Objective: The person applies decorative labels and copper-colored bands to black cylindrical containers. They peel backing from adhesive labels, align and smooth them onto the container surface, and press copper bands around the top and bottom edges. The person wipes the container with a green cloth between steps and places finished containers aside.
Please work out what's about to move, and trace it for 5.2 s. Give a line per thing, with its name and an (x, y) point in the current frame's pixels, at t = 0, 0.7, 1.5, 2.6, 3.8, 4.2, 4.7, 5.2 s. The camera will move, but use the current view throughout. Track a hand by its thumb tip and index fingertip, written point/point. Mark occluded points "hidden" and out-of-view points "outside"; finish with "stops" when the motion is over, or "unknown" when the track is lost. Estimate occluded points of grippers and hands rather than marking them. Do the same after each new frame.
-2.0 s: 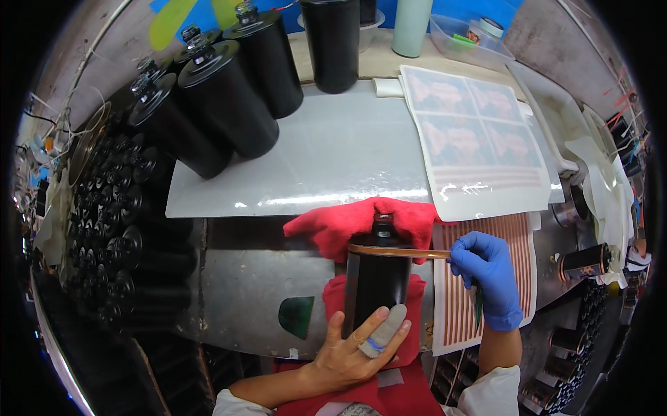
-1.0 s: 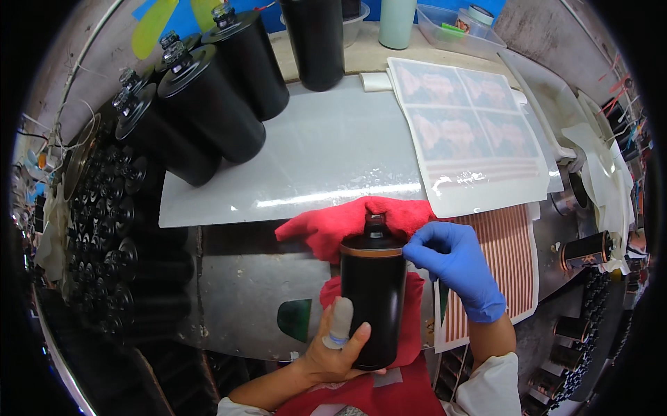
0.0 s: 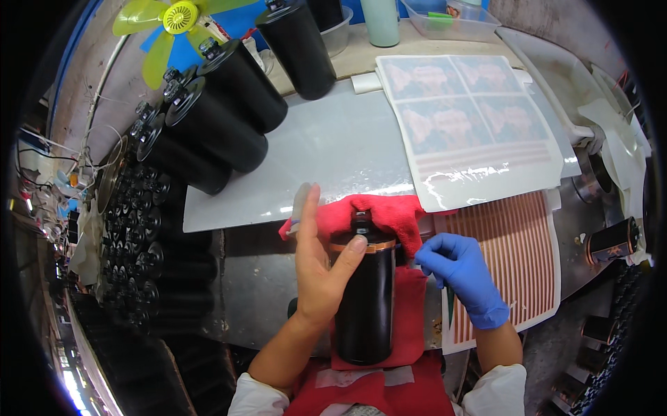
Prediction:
copper decal strip: (373, 246) (370, 245) (371, 242) (361, 238) (357, 237) (357, 232) (351, 234) (357, 233)
green squeegee: (450, 304) (466, 298) (465, 281) (407, 255) (408, 252) (415, 270) (548, 311) (561, 283)
left hand: (365, 244)/(323, 191) (361, 246)/(329, 193) (398, 271)/(343, 199) (379, 363)/(336, 302) (377, 358)/(335, 313) (368, 366)/(321, 296) (364, 364)/(319, 296) (371, 366)/(332, 296)
right hand: (420, 254)/(420, 259) (444, 251)/(441, 260) (476, 264)/(466, 252) (407, 245)/(420, 217) (408, 247)/(422, 218) (422, 267)/(432, 243) (557, 281)/(562, 282) (562, 253)/(559, 258)

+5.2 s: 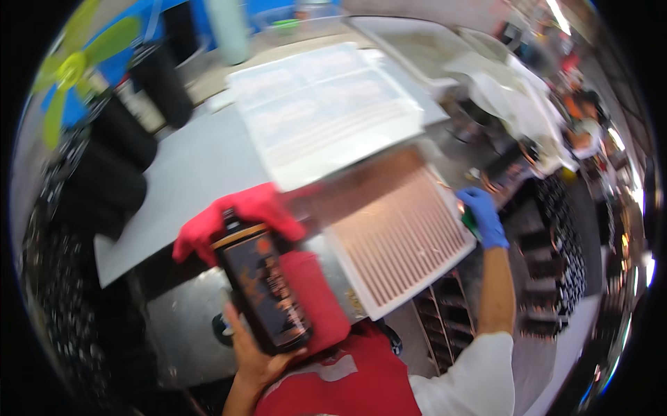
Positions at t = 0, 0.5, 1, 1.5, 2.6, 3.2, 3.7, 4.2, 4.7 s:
black bottle with decorative label: (262, 286) (257, 294) (247, 298) (247, 298) (249, 296) (250, 295) (260, 290) stops
copper decal strip: hidden (375, 277) (306, 343) (333, 324) (338, 323) (337, 322) (334, 318) (314, 332) (302, 342)
green squeegee: (469, 220) (461, 241) (449, 270) (428, 309) (426, 305) (423, 301) (413, 298) (398, 314) (378, 330)
left hand: (305, 353)/(240, 300) (294, 343)/(242, 304) (278, 364)/(277, 360) (282, 350)/(279, 348) (298, 343)/(273, 340) (290, 342)/(270, 337) (276, 341)/(256, 329) (299, 346)/(236, 305) (303, 346)/(242, 302)
right hand: (458, 195)/(457, 201) (411, 274)/(412, 268) (377, 328)/(385, 313) (392, 294)/(394, 289) (392, 292)/(394, 287) (391, 289)/(392, 285) (378, 288)/(378, 285) (361, 306)/(362, 302) (339, 321)/(339, 316)

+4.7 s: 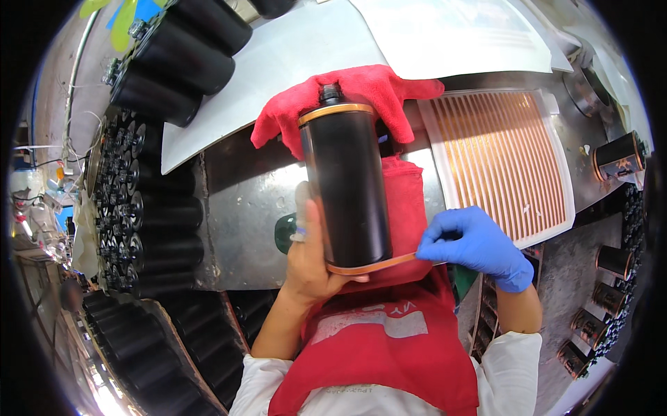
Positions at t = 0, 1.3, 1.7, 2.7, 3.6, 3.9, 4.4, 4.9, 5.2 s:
black bottle with decorative label: (346, 184) (345, 180) (345, 179) (347, 183) (359, 194) (364, 187) (352, 185) (347, 184) (345, 183)
copper decal strip: (373, 267) (363, 269) (367, 268) (364, 265) (356, 263) (358, 262) (359, 261) (358, 265) (354, 266)
green squeegee: (463, 279) (443, 292) (435, 290) (439, 288) (398, 268) (399, 279) (430, 261) (425, 260) (402, 272)
left hand: (373, 273)/(320, 200) (378, 278)/(320, 198) (351, 266)/(310, 192) (367, 271)/(318, 190) (390, 269)/(327, 179) (381, 252)/(374, 186) (359, 255)/(317, 195) (362, 266)/(320, 204) (363, 257)/(321, 200)
right hand: (425, 253)/(426, 248) (401, 261)/(404, 256) (394, 258)/(398, 251) (395, 258)/(400, 251) (411, 266)/(422, 235) (402, 276)/(417, 245) (420, 260)/(435, 232) (417, 263)/(430, 233) (403, 268)/(414, 239)

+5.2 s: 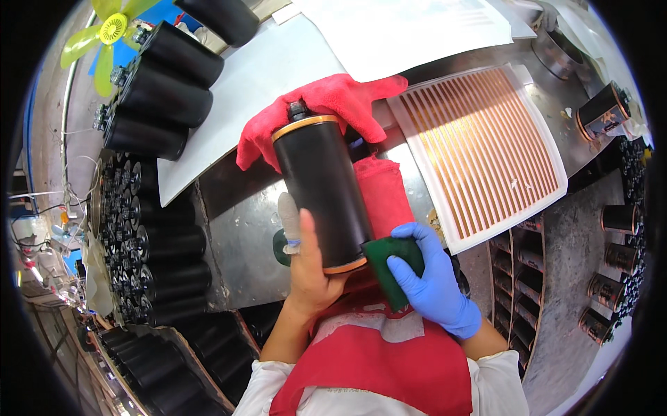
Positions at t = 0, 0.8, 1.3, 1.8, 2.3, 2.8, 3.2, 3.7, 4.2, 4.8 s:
black bottle with decorative label: (321, 190) (325, 189) (332, 190) (317, 191) (412, 231) (617, 256) (611, 249) (616, 254) stops
copper decal strip: (304, 122) (307, 121) (312, 124) (281, 138) hidden hidden hidden hidden hidden hidden
copper decal strip: (346, 267) (347, 265) (363, 262) hidden hidden hidden hidden hidden hidden hidden
green squeegee: (392, 266) (391, 266) (394, 241) (330, 134) (493, 261) (619, 262) (617, 259) (512, 135) (428, 99) (443, 48)
plain black bottle: (168, 94) (168, 94) (168, 94) (168, 94) (168, 94) (168, 94) (160, 98) (108, 125) (342, 181) (334, 189)
translucent white cover sheet: (401, 33) (401, 33) (401, 33) (401, 33) (401, 33) (401, 33) (401, 33) (401, 33) outside (383, 5)
left hand: (355, 258)/(304, 210) (361, 254)/(300, 206) (352, 278)/(354, 278) (373, 272)/(390, 255) (179, 212)/(162, 206) (131, 86)/(116, 80) (121, 80)/(112, 79) (77, 131)/(67, 145) (309, 91)/(296, 98) (340, 89)/(318, 71)
right hand: (392, 262)/(399, 232) (390, 263)/(398, 233) (392, 244)/(394, 218) (291, 107)/(295, 106) (472, 204)/(471, 188) (634, 252)/(631, 257) (630, 250)/(631, 256) (487, 94)/(483, 78) (384, 74)/(383, 67) (392, 36)/(395, 40)

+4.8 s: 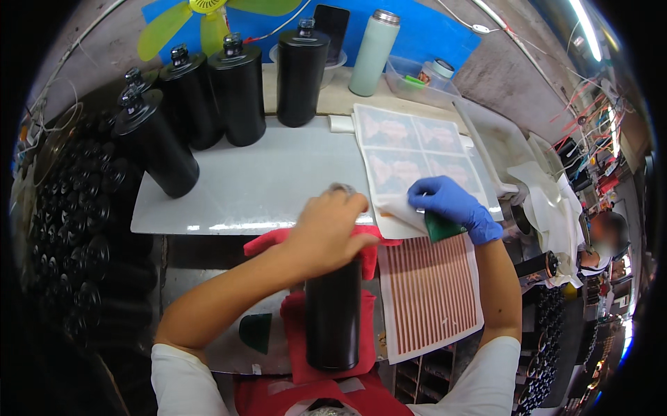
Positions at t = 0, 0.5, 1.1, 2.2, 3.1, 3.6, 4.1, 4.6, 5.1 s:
green squeegee: (442, 226) (459, 179) (465, 147) (210, 278) hidden hidden (214, 284) stops
translucent white cover sheet: (417, 168) (420, 161) (435, 140) (457, 159) stops
left hand: (369, 236)/(360, 213) (397, 208)/(393, 200) (378, 242)/(384, 200) (188, 254)/(184, 242) (421, 362)/(434, 360) (436, 392)/(442, 388) outside/(421, 412) outside/(309, 363) (215, 384)/(207, 328)
right hand: (414, 202)/(411, 201) (456, 137)/(454, 136) (483, 121)/(482, 123) (433, 360)/(431, 348) (427, 344)/(426, 339) (430, 383)/(422, 378) (379, 383)/(380, 389) (325, 381)/(328, 378) (248, 376)/(240, 364)

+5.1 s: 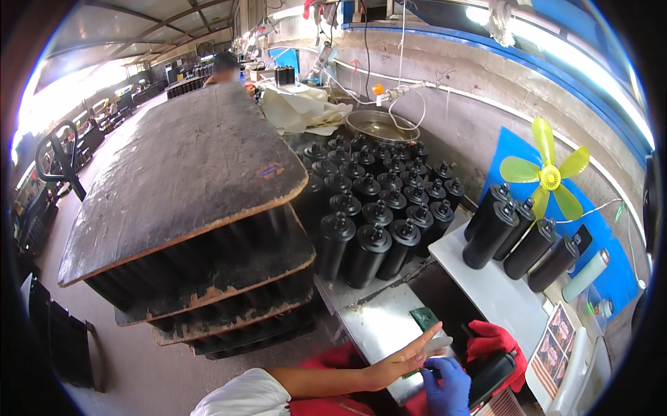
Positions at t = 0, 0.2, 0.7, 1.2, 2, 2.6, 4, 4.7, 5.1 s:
left hand: (426, 353)/(436, 330) (426, 352)/(428, 303) (411, 348)/(417, 304) (418, 394)/(438, 358) (409, 400)/(436, 375) (408, 382)/(432, 359) (413, 386)/(434, 371) (414, 386)/(434, 373) (416, 376)/(434, 364)
right hand: (425, 369)/(429, 361) (429, 350)/(435, 339) (418, 356)/(425, 344) outside outside outside outside outside outside

